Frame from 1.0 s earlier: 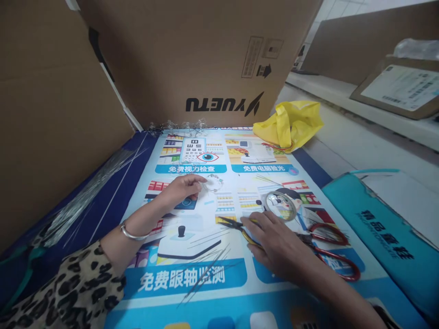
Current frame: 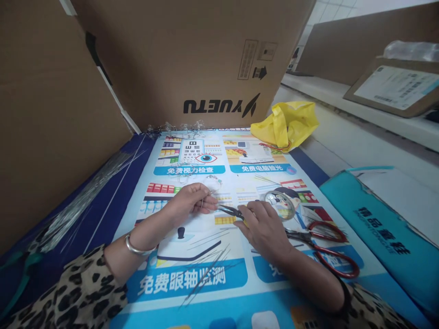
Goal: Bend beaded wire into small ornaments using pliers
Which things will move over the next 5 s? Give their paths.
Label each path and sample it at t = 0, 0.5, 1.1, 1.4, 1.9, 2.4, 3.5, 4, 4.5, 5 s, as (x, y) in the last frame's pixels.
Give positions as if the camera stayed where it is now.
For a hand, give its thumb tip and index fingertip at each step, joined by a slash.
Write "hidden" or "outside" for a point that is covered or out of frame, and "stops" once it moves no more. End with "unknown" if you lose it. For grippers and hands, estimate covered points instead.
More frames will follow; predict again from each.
thin beaded silver wire: (209, 196) (212, 203) (212, 206) (213, 207) (213, 207) (213, 207) (214, 209) (214, 208) (215, 207) (218, 208)
left hand: (212, 190)/(209, 195) (215, 194)/(210, 199) (217, 196)/(211, 203) (217, 195)/(212, 203) (217, 196)/(212, 204) (217, 196)/(212, 205) (218, 200)/(213, 208) (220, 200)/(213, 207) stops
right hand: (238, 221)/(239, 209) (238, 221)/(234, 208) (238, 222)/(232, 209) (240, 221)/(233, 209) (236, 223)/(234, 209) (236, 222)/(234, 208) (238, 222)/(233, 210) (234, 225)/(235, 213) (233, 227)/(235, 221) (237, 226)/(245, 234)

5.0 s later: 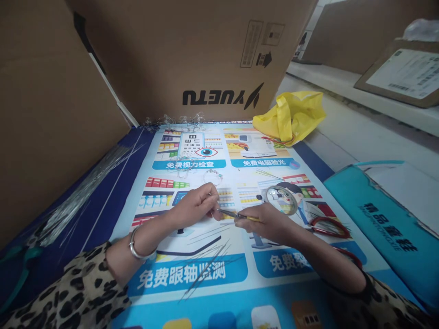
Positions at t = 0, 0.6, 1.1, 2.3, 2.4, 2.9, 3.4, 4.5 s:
yellow and black needle-nose pliers: (242, 217) (241, 214) (241, 212) (232, 213) (232, 213) (232, 214) stops
thin beaded silver wire: (218, 204) (214, 200) (212, 198) (210, 207) (210, 207) (210, 207) (212, 205) (211, 203)
left hand: (221, 197)/(216, 203) (218, 193)/(213, 198) (217, 190)/(212, 195) (218, 199)/(216, 204) stops
right hand: (238, 222)/(246, 230) (236, 218)/(237, 211) (236, 215)/(239, 210) (234, 211)/(228, 203) (234, 212)/(228, 203) (235, 213)/(230, 205) (228, 221)/(234, 218) (230, 220)/(234, 217)

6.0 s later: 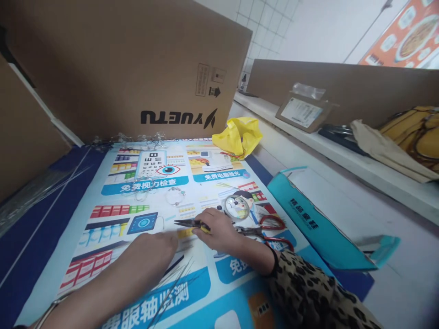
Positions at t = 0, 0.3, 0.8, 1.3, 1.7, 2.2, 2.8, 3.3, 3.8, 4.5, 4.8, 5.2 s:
yellow and black needle-nose pliers: (199, 225) (201, 228) (205, 226) (202, 230) (199, 233) (199, 238) (203, 239) (205, 239) (208, 237) (203, 228) (196, 221) (189, 217)
left hand: (167, 248)/(173, 252) (174, 242)/(180, 239) (179, 236)/(181, 238) (185, 243)/(178, 252) (187, 247)/(185, 247) (187, 249)/(194, 244) (179, 254)/(176, 266) (180, 243)/(176, 254) (187, 243)/(184, 246) (179, 234)/(188, 233) (178, 231)/(187, 229) (172, 232)/(178, 231)
right hand: (195, 231)/(195, 223) (196, 233)/(195, 228) (201, 229)/(197, 226) (198, 234)/(195, 230) (197, 236)/(192, 233) (203, 240)/(193, 238) (202, 242)/(198, 243) (199, 248)/(201, 247) (199, 244)/(201, 248) (197, 236)/(197, 237) (193, 229)/(191, 230) (192, 227)/(185, 228)

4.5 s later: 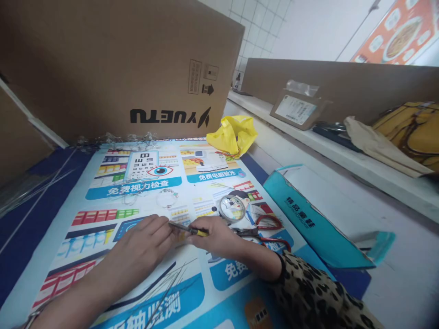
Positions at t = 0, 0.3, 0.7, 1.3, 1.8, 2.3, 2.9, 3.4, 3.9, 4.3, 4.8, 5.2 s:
yellow and black needle-nose pliers: (195, 231) (187, 224) (179, 221) (181, 216) (183, 212) (184, 209) (185, 210) (193, 214) (191, 219) stops
thin beaded silver wire: (174, 231) (175, 227) (172, 229) (174, 230) (171, 226) (171, 223) (171, 223) (157, 211) (158, 219) stops
left hand: (168, 239)/(178, 238) (166, 236)/(176, 234) (161, 237)/(168, 236) (164, 229)/(168, 237) (170, 227)/(169, 231) (169, 225)/(167, 229) (172, 223)/(168, 229) (156, 207)/(149, 214) (157, 210)/(151, 216) (158, 212)/(152, 218) (160, 215)/(154, 219) (159, 209)/(154, 216)
right hand: (188, 240)/(188, 241) (184, 233)/(182, 235) (183, 231)/(175, 232) (177, 233)/(176, 230) (172, 226)/(177, 222) (171, 224)/(176, 220) (171, 224)/(177, 220) (187, 217)/(189, 212) (193, 218)/(186, 209) (194, 218)/(184, 212) (194, 218)/(183, 213) (192, 219)/(189, 217)

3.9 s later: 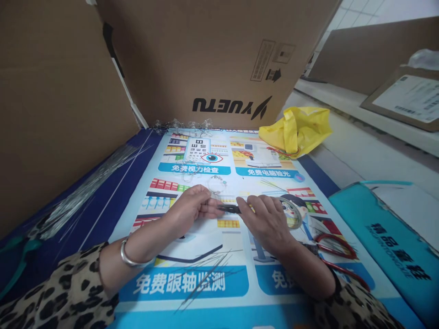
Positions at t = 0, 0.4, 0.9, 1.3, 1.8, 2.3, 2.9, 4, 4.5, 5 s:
yellow and black needle-nose pliers: (241, 210) (241, 211) (241, 212) (242, 213) (242, 219) (243, 210) (242, 214) (237, 218) stops
thin beaded silver wire: (213, 201) (214, 202) (214, 204) (214, 201) (218, 207) (214, 198) (214, 200) (215, 210) stops
left hand: (215, 193)/(209, 197) (216, 194)/(210, 198) (216, 198)/(210, 200) (217, 192)/(211, 197) (219, 201)/(219, 206) (216, 192)/(210, 197) (217, 194)/(211, 197) (220, 201)/(213, 205) stops
right hand: (243, 210)/(238, 200) (246, 211)/(237, 202) (246, 211)/(235, 203) (243, 211)/(239, 208) (237, 222)/(242, 223) (240, 210)/(241, 207) (237, 214)/(237, 210) (240, 216)/(233, 208) stops

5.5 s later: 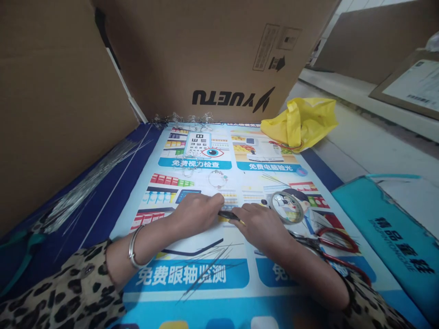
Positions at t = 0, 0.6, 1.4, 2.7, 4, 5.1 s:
yellow and black needle-nose pliers: (239, 218) (236, 213) (240, 208) (240, 207) (252, 198) (252, 198)
thin beaded silver wire: (221, 207) (216, 198) (217, 193) (216, 191) hidden hidden
left hand: (217, 208)/(217, 209) (209, 200)/(210, 202) (213, 191)/(216, 194) (219, 199)/(219, 189) (218, 173)/(217, 168) (214, 173)/(215, 175)
right hand: (234, 220)/(236, 217) (231, 217)/(232, 208) (234, 209)/(235, 203) (233, 208)/(233, 204) (244, 197)/(239, 196) (244, 198)/(240, 197)

